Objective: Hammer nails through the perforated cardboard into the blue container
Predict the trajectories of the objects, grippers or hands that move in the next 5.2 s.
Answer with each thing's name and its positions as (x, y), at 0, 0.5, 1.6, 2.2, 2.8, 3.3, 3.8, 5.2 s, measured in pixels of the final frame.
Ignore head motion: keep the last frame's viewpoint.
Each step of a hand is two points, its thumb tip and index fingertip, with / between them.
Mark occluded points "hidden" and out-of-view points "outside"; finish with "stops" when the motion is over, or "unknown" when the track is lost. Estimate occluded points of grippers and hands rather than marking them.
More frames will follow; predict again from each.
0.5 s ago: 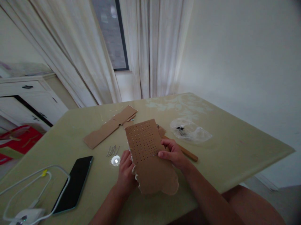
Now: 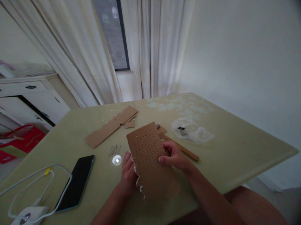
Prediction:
perforated cardboard sheet: (150, 162) (149, 157) (147, 152) (151, 148) (149, 149) (149, 150) (148, 151) (148, 164)
small metal nail: (156, 160) hidden (152, 160) (111, 144) (111, 150) (113, 150) hidden hidden
right hand: (158, 162)/(159, 156) (157, 157)/(158, 153) (153, 158)/(159, 154) (159, 147)/(163, 146) (159, 148)/(162, 145) (159, 150)/(161, 145) (159, 150)/(160, 145) (160, 162)/(162, 160)

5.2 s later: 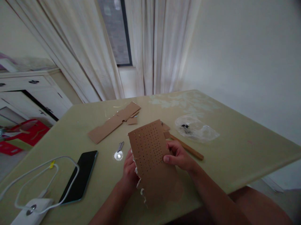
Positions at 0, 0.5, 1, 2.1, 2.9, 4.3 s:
perforated cardboard sheet: (152, 161) (151, 162) (152, 156) (150, 150) (153, 147) (154, 147)
small metal nail: hidden hidden (159, 156) (155, 158) (117, 147) hidden
right hand: (164, 160)/(166, 158) (164, 161)/(163, 160) (162, 155)/(169, 155) (156, 153)/(164, 154) (164, 145)/(167, 146) (164, 146)/(167, 147)

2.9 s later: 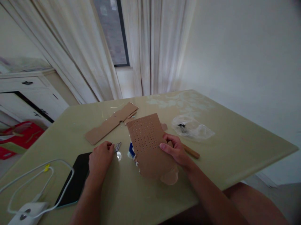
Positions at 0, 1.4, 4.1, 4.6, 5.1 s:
perforated cardboard sheet: (150, 146) (151, 147) (147, 155) (145, 147) (148, 147)
small metal nail: hidden hidden (158, 153) (154, 155) (149, 162)
left hand: (112, 145)/(112, 147) (117, 140)/(118, 138) (137, 150)/(137, 153) (149, 158)/(154, 155) (143, 164)/(148, 166)
right hand: (160, 145)/(163, 145) (160, 145)/(163, 146) (160, 149)/(164, 151) (153, 153)/(158, 156) (156, 147)/(162, 151)

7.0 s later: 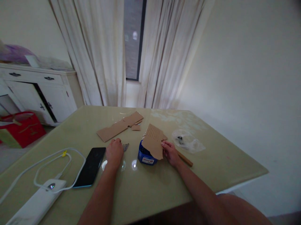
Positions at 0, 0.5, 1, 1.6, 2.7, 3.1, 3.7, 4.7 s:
perforated cardboard sheet: (153, 141) (153, 132) (155, 142) (154, 148) (157, 153) stops
left hand: (119, 143)/(120, 143) (123, 141)/(126, 141) unknown
right hand: (159, 142)/(157, 143) (161, 132)/(164, 131) (162, 140)/(164, 142) (162, 145)/(165, 148) (165, 150)/(167, 153) (165, 149)/(168, 154) (170, 142)/(171, 148) (167, 145)/(168, 145)

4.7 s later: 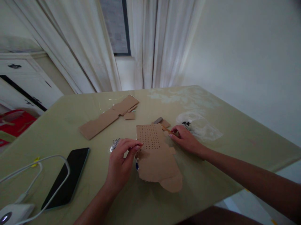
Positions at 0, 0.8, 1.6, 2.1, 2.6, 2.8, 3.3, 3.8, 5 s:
hammer with wooden handle: (172, 134) (172, 134) (172, 134) (172, 134) (172, 134) (172, 134) (172, 134) (174, 135) (178, 131)
right hand: (171, 134)/(172, 134) (170, 135)/(171, 134) (170, 135)/(171, 134) (170, 136)/(171, 135) (170, 136)/(171, 135) (170, 136)/(171, 134) (170, 136)/(171, 134) (170, 136)/(171, 135) (173, 125)/(176, 132)

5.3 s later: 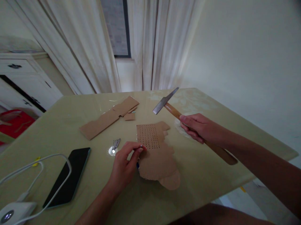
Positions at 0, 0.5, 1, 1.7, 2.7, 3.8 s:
hammer with wooden handle: (185, 121) (172, 139) (169, 147) (169, 145) (168, 147) (169, 147)
left hand: (140, 147)/(144, 150) (140, 147)/(144, 150) (140, 148)/(144, 149) (140, 149)/(144, 151) (141, 150)/(145, 151) (146, 156)/(146, 144)
right hand: (177, 117)/(187, 131) (170, 141)/(183, 156) (167, 150)/(181, 163) (168, 149)/(180, 161) (167, 151)/(179, 162) (167, 152)/(179, 164)

